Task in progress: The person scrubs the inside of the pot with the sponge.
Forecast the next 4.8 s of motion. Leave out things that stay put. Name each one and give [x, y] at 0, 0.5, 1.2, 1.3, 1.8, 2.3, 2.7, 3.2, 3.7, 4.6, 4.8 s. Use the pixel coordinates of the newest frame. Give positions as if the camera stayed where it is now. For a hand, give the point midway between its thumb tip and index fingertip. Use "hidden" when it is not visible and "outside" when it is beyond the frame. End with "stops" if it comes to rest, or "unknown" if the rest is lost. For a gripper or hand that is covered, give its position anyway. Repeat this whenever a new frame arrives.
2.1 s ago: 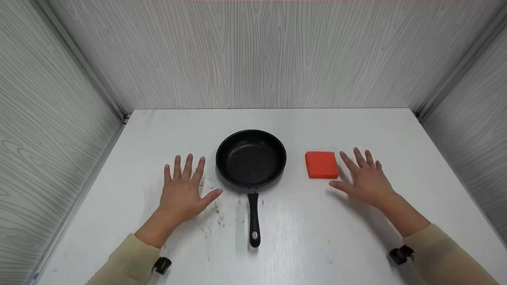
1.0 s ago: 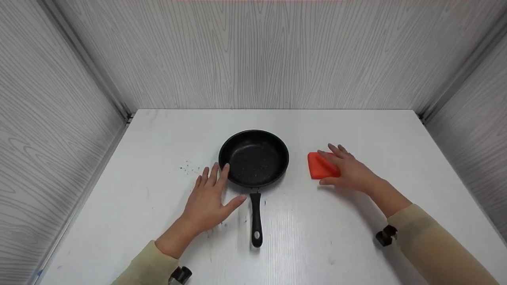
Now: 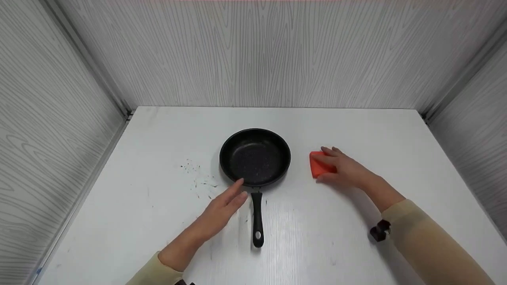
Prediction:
orange-red sponge: [325, 165] [325, 165] [325, 165] [325, 165] [325, 165] [324, 165] [324, 164] [319, 158] [306, 156] [280, 164] [278, 167]
left hand: [241, 182] [248, 188] [257, 191] [257, 191] [260, 191] stops

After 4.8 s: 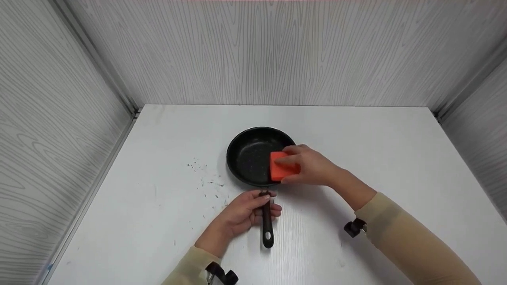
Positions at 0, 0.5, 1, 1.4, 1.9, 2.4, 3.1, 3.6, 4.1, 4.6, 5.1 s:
orange-red sponge: [285, 166] [285, 168] [286, 168] [284, 170] [281, 171] [279, 173] [270, 178] [264, 179] [259, 178] [253, 176] [248, 173]
right hand: [275, 167] [277, 170] [278, 170] [278, 170] [274, 171] [271, 172] [261, 176] [255, 176] [250, 176] [244, 174] [237, 171]

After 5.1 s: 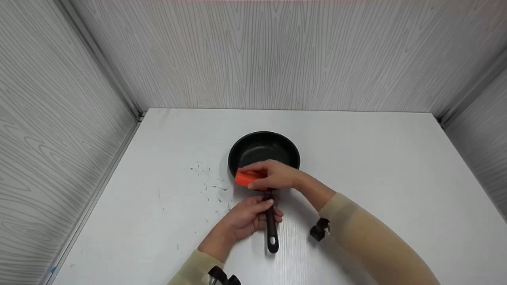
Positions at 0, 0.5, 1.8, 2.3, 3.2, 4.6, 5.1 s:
orange-red sponge: [251, 177] [249, 177] [243, 167] [243, 164] [245, 157] [246, 150] [246, 149]
right hand: [241, 175] [240, 172] [236, 165] [236, 164] [237, 157] [238, 150] [239, 150]

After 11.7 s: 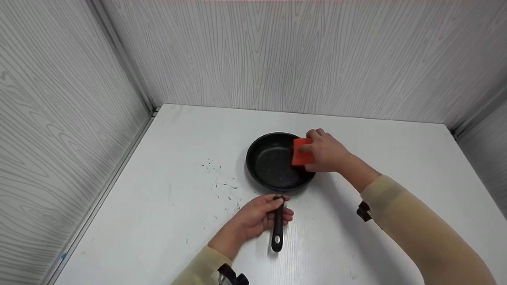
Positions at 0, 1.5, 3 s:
orange-red sponge: [304, 152] [308, 161] [307, 170]
right hand: [299, 153] [304, 162] [303, 168]

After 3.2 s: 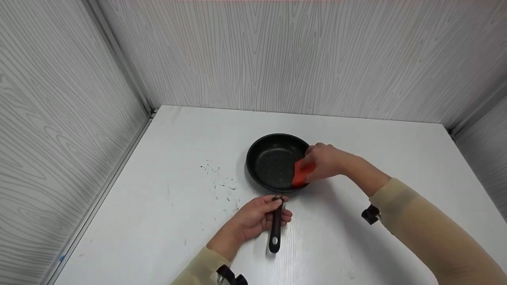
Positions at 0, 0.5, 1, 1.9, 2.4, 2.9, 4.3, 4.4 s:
orange-red sponge: [303, 173] [297, 175] [290, 176] [273, 169] [268, 164] [267, 162] [279, 156] [280, 156]
right hand: [300, 170] [292, 174] [285, 174] [268, 169] [263, 165] [262, 163] [275, 156] [275, 157]

